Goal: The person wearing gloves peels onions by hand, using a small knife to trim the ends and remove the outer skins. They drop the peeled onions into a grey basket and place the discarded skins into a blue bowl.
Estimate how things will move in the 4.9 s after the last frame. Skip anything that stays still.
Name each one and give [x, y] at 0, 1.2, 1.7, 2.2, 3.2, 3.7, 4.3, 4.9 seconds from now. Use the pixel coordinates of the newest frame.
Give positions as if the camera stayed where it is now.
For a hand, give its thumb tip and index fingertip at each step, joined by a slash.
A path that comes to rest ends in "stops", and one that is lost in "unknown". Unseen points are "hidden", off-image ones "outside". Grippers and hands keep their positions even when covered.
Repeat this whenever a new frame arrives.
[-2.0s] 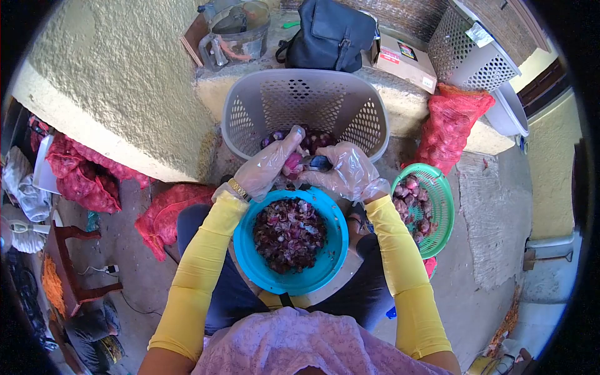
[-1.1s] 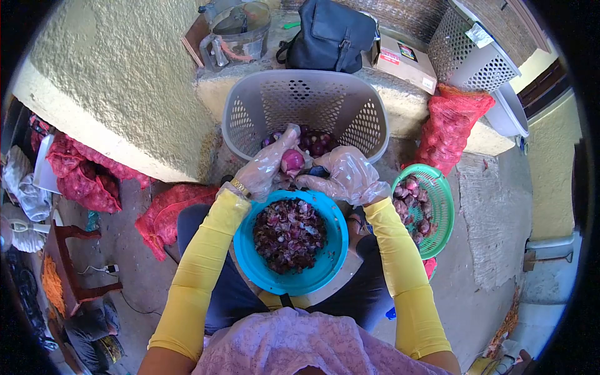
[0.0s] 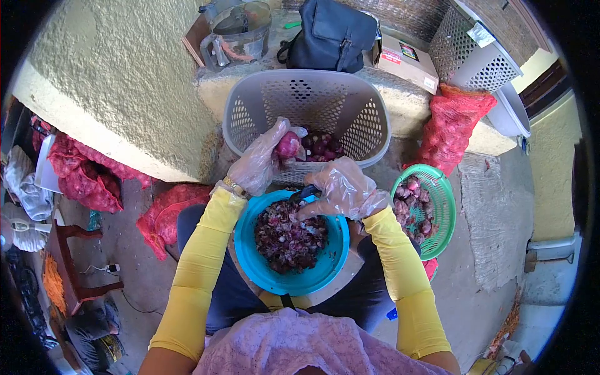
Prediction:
red onion: [288, 145] [295, 161] [296, 158] [297, 156] [291, 144] [289, 142] [287, 143] [294, 150]
small knife with dark blue handle: [304, 194] [316, 163] [309, 174] [309, 180] [312, 175] [308, 190] [308, 200] [325, 148]
left hand: [280, 119]/[302, 132] [297, 133]/[310, 154] [293, 132]/[312, 145] [293, 136]/[311, 143] [284, 128]/[300, 124] [281, 124]/[298, 121] [278, 125]/[294, 120] [289, 130]/[306, 127]
right hand: [301, 211]/[316, 187] [302, 174]/[314, 165] [298, 184]/[312, 172] [302, 193]/[315, 175] [303, 193]/[303, 180] [306, 207]/[303, 194] [309, 211]/[305, 196] [307, 157]/[313, 142]

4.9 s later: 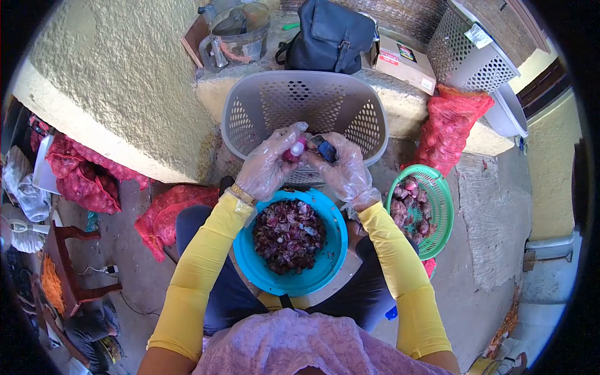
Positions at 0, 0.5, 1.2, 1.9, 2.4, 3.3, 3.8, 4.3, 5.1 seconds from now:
small knife with dark blue handle: [323, 149] [328, 146] [336, 140] [333, 145] [322, 152] [310, 152] [310, 159] [311, 156] [308, 204]
left hand: [288, 131]/[305, 128] [285, 127]/[298, 124] [277, 124]/[300, 124] [294, 133]/[309, 131] [282, 130]/[305, 136] [270, 127]/[298, 130] [271, 128]/[296, 134] [275, 125]/[304, 131] [276, 126]/[293, 123]
right hand: [306, 158]/[312, 143] [308, 156]/[314, 151] [321, 145]/[324, 142] [310, 151]/[313, 147] [302, 166]/[307, 147] [296, 167]/[305, 146] [295, 168]/[300, 148] [299, 165]/[304, 154] [302, 226]/[315, 207]

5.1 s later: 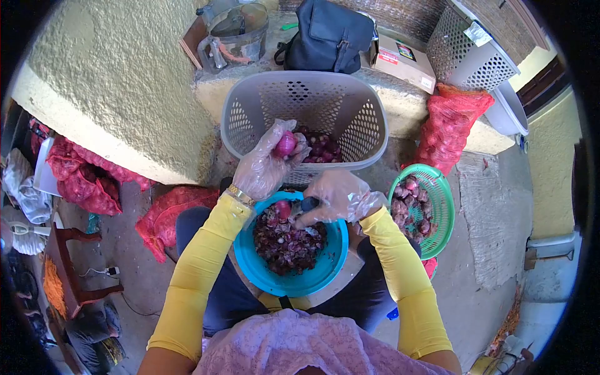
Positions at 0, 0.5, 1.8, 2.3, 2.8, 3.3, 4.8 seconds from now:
small knife with dark blue handle: [307, 204] [307, 202] [426, 208] [425, 215] [437, 217] [443, 210] [348, 184]
left hand: [275, 126]/[292, 123] [268, 119]/[290, 126] [297, 133]/[316, 137] [295, 134]/[312, 137] [299, 136]/[314, 139] [300, 136]/[317, 139] [288, 204]/[290, 197]
right hand: [301, 227]/[314, 208] [312, 215]/[318, 199] [420, 212]/[426, 214] [413, 223]/[423, 223] [422, 222]/[432, 223] [431, 208]/[430, 209] [324, 181]/[315, 186]

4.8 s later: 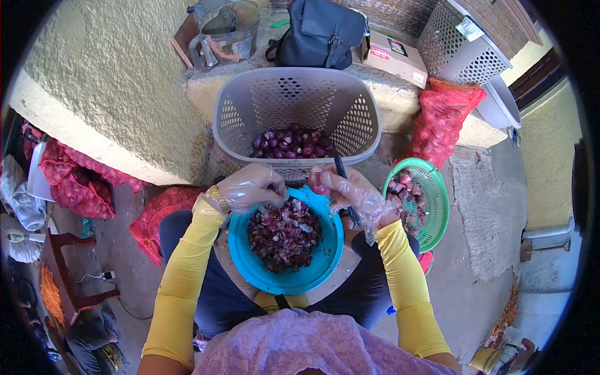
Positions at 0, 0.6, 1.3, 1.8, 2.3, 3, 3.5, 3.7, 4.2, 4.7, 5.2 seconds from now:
red onion: [319, 182] [300, 169] [295, 154] [294, 153] [295, 155] [298, 153] [298, 152] [297, 153] [296, 154] [295, 156] [293, 158]
small knife with dark blue handle: [343, 178] [335, 169] [334, 178] [331, 172] [319, 167] [313, 162] [312, 162] [311, 163] [308, 163] [306, 165] [304, 169]
left hand: [283, 200]/[285, 193] [304, 192]/[308, 150] [298, 170]/[300, 141] [299, 167]/[303, 142] [299, 168]/[301, 144] [301, 166]/[305, 139] [302, 167]/[305, 140] [301, 166]/[305, 140] [301, 167]/[305, 142] [300, 169]/[304, 145] [296, 174]/[301, 149]
right hand: [319, 175]/[310, 181] [307, 171]/[305, 165] [322, 167]/[315, 163] [322, 178]/[328, 151] [321, 189]/[326, 165] [316, 189]/[318, 163] [316, 199]/[320, 174] [315, 188]/[318, 160] [304, 195]/[310, 177] [301, 199]/[310, 167] [305, 211]/[302, 184]

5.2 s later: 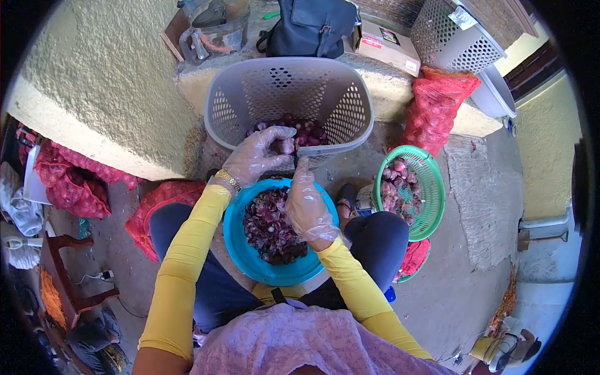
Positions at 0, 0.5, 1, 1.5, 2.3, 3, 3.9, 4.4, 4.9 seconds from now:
small knife with dark blue handle: [296, 157] [320, 151] [303, 134] [304, 139] [308, 132] [304, 140] [305, 147] [304, 152] [306, 158]
left hand: [288, 162]/[293, 137] [272, 131]/[281, 122] [271, 116]/[299, 134] [277, 118]/[303, 134] [271, 115]/[304, 139] [279, 125]/[301, 137] [283, 133]/[304, 139] [279, 130]/[300, 142] [272, 127]/[284, 142]
right hand: [299, 199]/[295, 172] [320, 175]/[320, 156] [289, 158]/[306, 141] [291, 161]/[313, 142] [293, 150]/[312, 139] [294, 163]/[316, 138] [293, 169]/[318, 146] [291, 168]/[315, 152] [293, 175]/[318, 156]

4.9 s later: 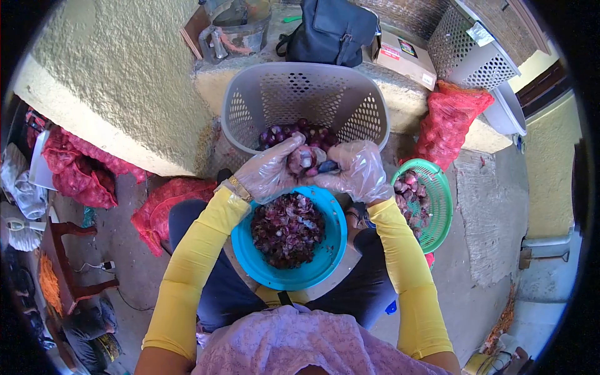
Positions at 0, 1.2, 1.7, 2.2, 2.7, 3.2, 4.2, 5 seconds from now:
red onion: [302, 161] [283, 138] [281, 137] [287, 138] [298, 147] stops
small knife with dark blue handle: [323, 167] [322, 132] [318, 135] [325, 132] [324, 146] [322, 149] stops
left hand: [292, 134]/[304, 150] [275, 113]/[299, 125] [271, 113]/[297, 123] [278, 115]/[304, 124] [294, 123]/[315, 134] [294, 122]/[315, 131] [293, 125]/[315, 131] [291, 128]/[313, 131]
right hand: [310, 183]/[336, 166] [327, 147]/[316, 155] [324, 155]/[310, 143] [326, 149]/[317, 139] [309, 164]/[327, 152] [307, 160]/[325, 155] [308, 163]/[321, 157] [304, 167]/[326, 159]

